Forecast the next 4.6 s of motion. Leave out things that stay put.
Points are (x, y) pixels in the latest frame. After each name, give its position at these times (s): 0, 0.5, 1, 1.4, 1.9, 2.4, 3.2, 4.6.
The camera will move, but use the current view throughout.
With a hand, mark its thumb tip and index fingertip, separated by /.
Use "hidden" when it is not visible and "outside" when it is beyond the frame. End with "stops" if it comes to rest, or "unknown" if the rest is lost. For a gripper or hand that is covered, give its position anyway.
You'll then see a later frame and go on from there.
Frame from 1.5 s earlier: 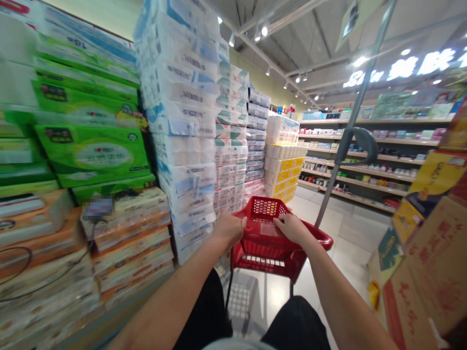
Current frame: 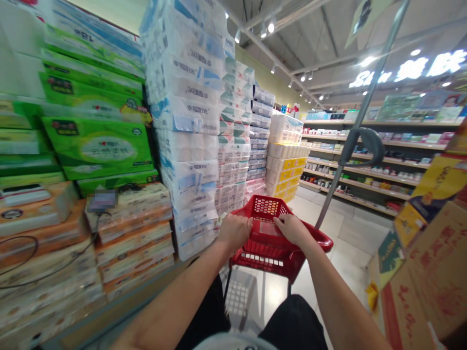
white wiping cloth: (221, 221) (221, 223) (221, 223) (222, 223) (220, 224) (219, 224) (222, 226) (233, 222)
left hand: (252, 220)/(248, 229) (253, 221)/(248, 228) (253, 221)/(248, 230) (254, 220)/(248, 230) (258, 223)/(248, 229) (256, 220)/(246, 229) (253, 231)/(251, 223) (268, 220)/(261, 228)
right hand: (275, 217)/(277, 227) (274, 217)/(277, 228) (273, 217)/(276, 228) (273, 217)/(276, 228) (271, 216)/(273, 226) (269, 217)/(271, 226) (268, 216)/(270, 225) (265, 220)/(265, 225)

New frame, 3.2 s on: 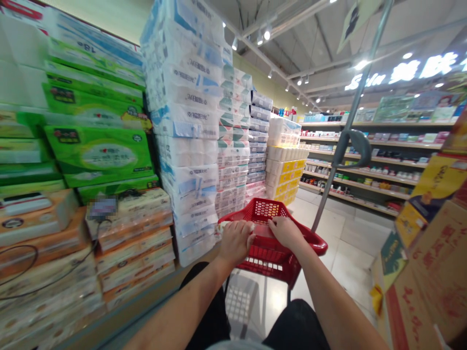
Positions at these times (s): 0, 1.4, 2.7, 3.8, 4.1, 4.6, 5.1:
white wiping cloth: (223, 229) (234, 225) (234, 227) (253, 238) (252, 242) (253, 230) (252, 230)
left hand: (255, 235)/(252, 227) (269, 223)/(263, 231) (271, 224)/(264, 232) (244, 221)/(238, 232) (243, 222)/(240, 231) (247, 222)/(244, 231) (248, 222)/(246, 230)
right hand: (269, 219)/(271, 229) (266, 223)/(266, 229) (271, 222)/(267, 211) (258, 221)/(257, 226) (246, 236)/(248, 224) (257, 223)/(256, 224) (253, 221)/(255, 225)

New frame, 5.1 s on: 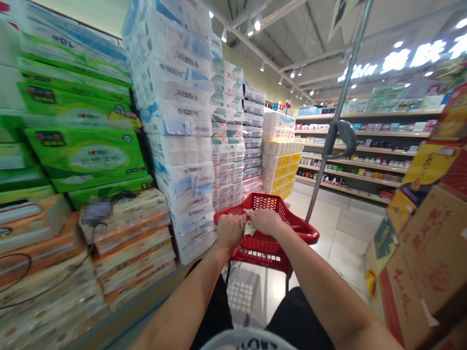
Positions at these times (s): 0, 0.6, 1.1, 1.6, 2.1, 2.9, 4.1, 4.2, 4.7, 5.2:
white wiping cloth: (250, 225) (251, 235) (254, 233) (259, 223) (261, 235) (262, 233) (268, 228) (269, 230) (269, 224) (267, 226)
right hand: (250, 216)/(252, 220) (252, 218)/(254, 221) (257, 220)/(259, 220) (261, 210)/(265, 219) (266, 220)/(267, 221) (266, 220)/(265, 217) (274, 216)/(272, 214) (274, 219)/(272, 215) (272, 218)/(270, 215) (270, 218)/(268, 215)

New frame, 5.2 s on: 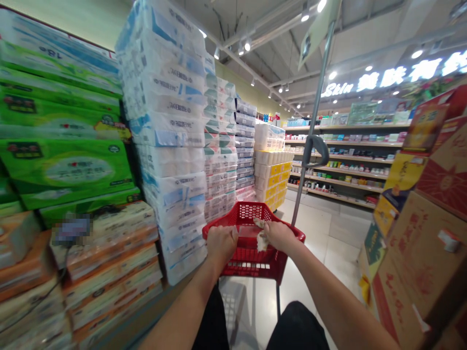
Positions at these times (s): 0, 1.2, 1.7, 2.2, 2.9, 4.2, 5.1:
white wiping cloth: (262, 237) (257, 244) (257, 243) (260, 240) (259, 238) (257, 228) (256, 228)
right hand: (265, 229)/(263, 226) (262, 237)/(259, 228) (263, 231)/(261, 225) (264, 224)/(263, 226) (263, 222)/(263, 226) (262, 232)/(253, 226) (259, 230)/(259, 230)

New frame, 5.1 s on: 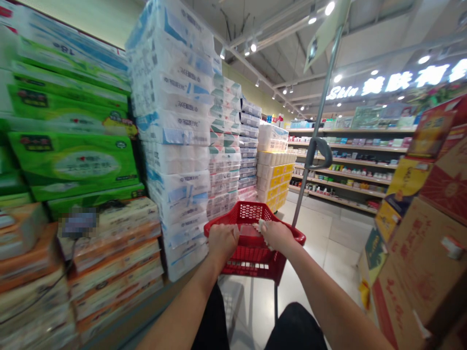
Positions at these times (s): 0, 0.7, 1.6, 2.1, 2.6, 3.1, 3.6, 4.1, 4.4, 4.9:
white wiping cloth: (259, 227) (258, 226) (255, 225) (254, 225) (254, 225) (247, 228) (245, 239) (248, 238) (255, 232) (255, 241)
right hand: (262, 230)/(262, 230) (261, 227)/(259, 221) (257, 226)/(254, 221) (254, 227)/(255, 226) (256, 226)/(255, 225) (252, 232)/(247, 224) (248, 242)/(241, 235) (250, 238)/(252, 221) (259, 231)/(260, 224) (259, 237)/(258, 225)

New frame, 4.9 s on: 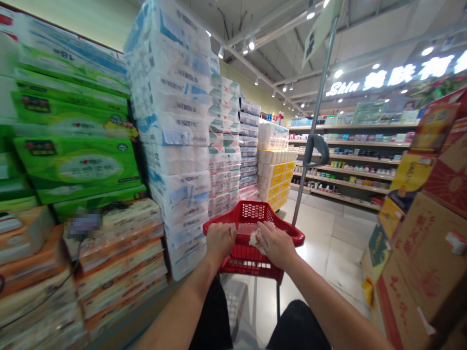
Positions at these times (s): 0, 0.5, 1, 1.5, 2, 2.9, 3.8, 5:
white wiping cloth: (255, 239) (261, 244) (267, 238) (266, 230) (284, 217) (267, 231) stops
left hand: (234, 226)/(232, 235) (233, 226)/(231, 236) (258, 220)/(255, 225) (261, 223)/(256, 227) (259, 222)/(255, 227) stops
right hand: (259, 236)/(258, 224) (261, 242)/(263, 229) (269, 231)/(274, 231) (268, 228)/(269, 223) (283, 211)/(281, 208) (271, 230)/(273, 234) stops

